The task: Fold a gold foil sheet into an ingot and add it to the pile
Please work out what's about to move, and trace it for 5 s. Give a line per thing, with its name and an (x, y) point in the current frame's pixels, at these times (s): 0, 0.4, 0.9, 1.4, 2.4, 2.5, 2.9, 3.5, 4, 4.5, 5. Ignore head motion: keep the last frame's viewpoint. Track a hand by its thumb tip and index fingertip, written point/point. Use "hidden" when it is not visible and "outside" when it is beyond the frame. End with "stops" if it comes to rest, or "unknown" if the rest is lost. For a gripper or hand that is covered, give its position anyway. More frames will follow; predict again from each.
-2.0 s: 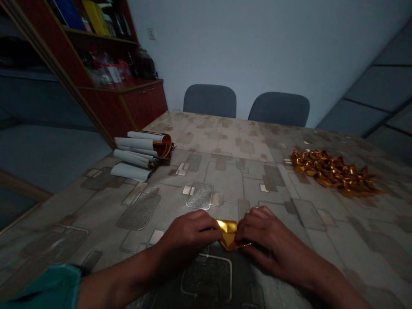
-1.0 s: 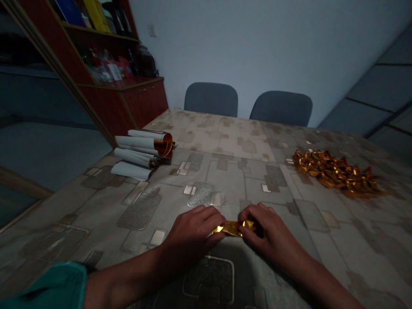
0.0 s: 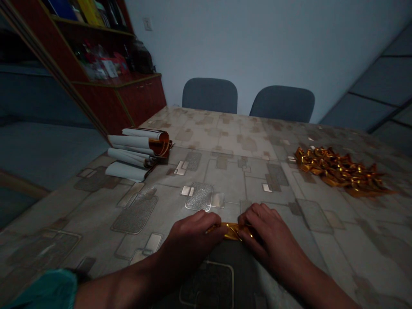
left hand: (220, 233)/(223, 232) (217, 236)/(230, 231) (217, 235)/(231, 231) (218, 234)/(231, 230) (223, 278)/(235, 239) (220, 280)/(235, 238) (214, 280)/(237, 236) (215, 285)/(235, 239) (210, 280)/(235, 238) (200, 266)/(226, 238) (201, 259)/(226, 237)
right hand: (240, 230)/(242, 231) (240, 228)/(242, 229) (239, 229)/(241, 227) (237, 228)/(241, 233) (241, 238)/(238, 237) (242, 237)/(238, 236) (240, 235)/(237, 233) (245, 247)/(232, 233) (254, 262)/(235, 237) (256, 264)/(237, 236) (253, 261)/(237, 233)

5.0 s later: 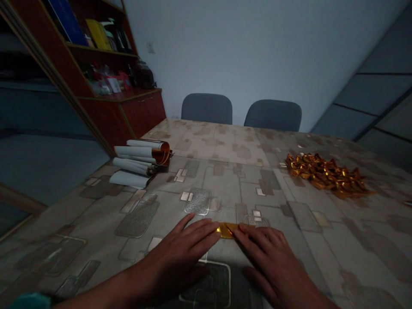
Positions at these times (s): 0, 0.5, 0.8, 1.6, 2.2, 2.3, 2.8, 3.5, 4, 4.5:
folded gold foil sheet: (227, 230) (229, 230) (231, 231) (226, 232) (225, 227) (227, 225) (227, 229) (226, 229) (226, 243) (228, 243)
left hand: (200, 262)/(222, 238) (210, 251)/(225, 237) (223, 231)/(224, 228) (226, 237)/(224, 243) (220, 223)/(220, 226) (222, 227)/(223, 231) (217, 239)/(218, 239) (226, 231)/(219, 225) (225, 241)/(224, 249) (228, 244)/(222, 244)
right hand: (249, 262)/(233, 234) (250, 264)/(234, 237) (241, 240)/(237, 241) (229, 233)/(232, 242) (232, 226)/(239, 235) (235, 226)/(238, 232) (245, 234)/(239, 235) (230, 230)/(235, 232) (230, 243)/(233, 246) (233, 233)/(228, 232)

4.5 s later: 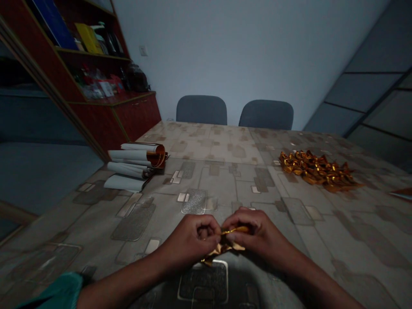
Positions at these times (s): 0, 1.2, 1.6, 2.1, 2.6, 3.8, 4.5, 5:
folded gold foil sheet: (225, 241) (223, 225) (220, 222) (218, 229) (215, 221) stops
left hand: (224, 242)/(219, 243) (222, 219)/(217, 225) (220, 218)/(218, 221) (221, 219)/(219, 222) (224, 228)/(219, 221) (224, 233)/(223, 222) (226, 227)/(223, 224) (226, 226)/(224, 227)
right hand: (229, 231)/(224, 231) (236, 217)/(228, 207) (232, 238)/(218, 232) (227, 242)/(220, 240) (225, 237)/(220, 238) (224, 234)/(227, 241) (227, 226)/(232, 237) (223, 229)/(228, 237)

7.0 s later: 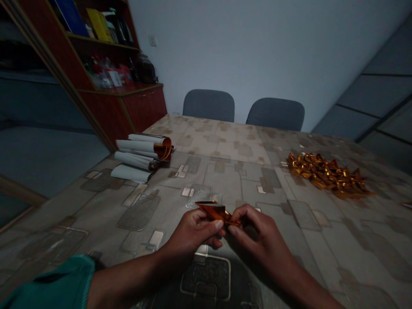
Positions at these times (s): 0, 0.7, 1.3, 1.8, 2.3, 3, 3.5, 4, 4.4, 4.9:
folded gold foil sheet: (220, 215) (222, 219) (222, 219) (223, 216) (225, 220) (230, 229) (226, 223) stops
left hand: (228, 222)/(226, 222) (231, 229)/(230, 226) (229, 226)/(228, 228) (230, 224)/(226, 226) (228, 224)/(213, 219) (231, 238)/(227, 239) (233, 231)/(225, 232) (224, 216)/(222, 214) (225, 219)/(225, 222) (228, 223)/(225, 224)
right hand: (230, 228)/(231, 229) (227, 229)/(231, 224) (228, 228)/(230, 222) (227, 227)/(230, 219) (246, 218)/(242, 198) (225, 236)/(229, 236) (226, 231)/(230, 230) (244, 220)/(235, 201) (233, 240)/(221, 237) (235, 225)/(238, 231)

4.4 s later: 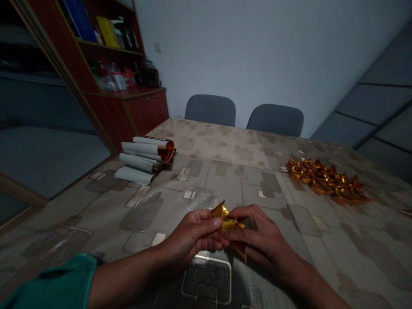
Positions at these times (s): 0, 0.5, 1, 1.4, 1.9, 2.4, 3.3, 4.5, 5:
left hand: (227, 221)/(227, 225) (230, 226)/(227, 227) (233, 236)/(229, 238) (232, 240)/(232, 240) (232, 230)/(229, 235) (233, 227)/(229, 230) (232, 227)/(229, 230) (230, 226)/(225, 231) (229, 226)/(221, 221)
right hand: (234, 242)/(223, 240) (236, 228)/(239, 234) (232, 234)/(241, 246) (236, 235)/(240, 246) (232, 232)/(237, 240) (232, 233)/(233, 236) (234, 228)/(237, 237) (234, 227)/(239, 236) (231, 231)/(234, 238)

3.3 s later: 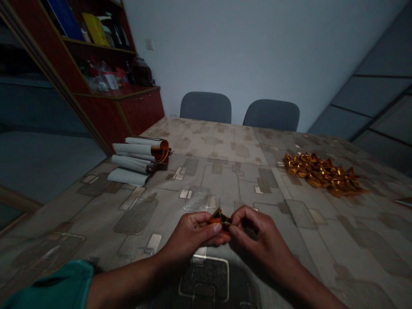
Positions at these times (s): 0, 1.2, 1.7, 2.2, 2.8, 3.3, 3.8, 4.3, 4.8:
folded gold foil sheet: (222, 223) (222, 224) (224, 220) (225, 219) (227, 224) (225, 237) (225, 236) (225, 246) (229, 241)
left hand: (228, 225)/(225, 227) (226, 224)/(222, 229) (224, 224)/(217, 219) (225, 219)/(220, 221) (224, 228)/(225, 224) (226, 233)/(221, 231) (225, 233)/(222, 229) (229, 242)/(220, 239) (225, 239)/(227, 236)
right hand: (230, 226)/(234, 234) (230, 225)/(235, 234) (228, 228)/(230, 236) (227, 227)/(233, 232) (247, 209)/(232, 232) (229, 235)/(228, 233) (227, 234)/(226, 237) (234, 244)/(231, 251) (236, 232)/(225, 241)

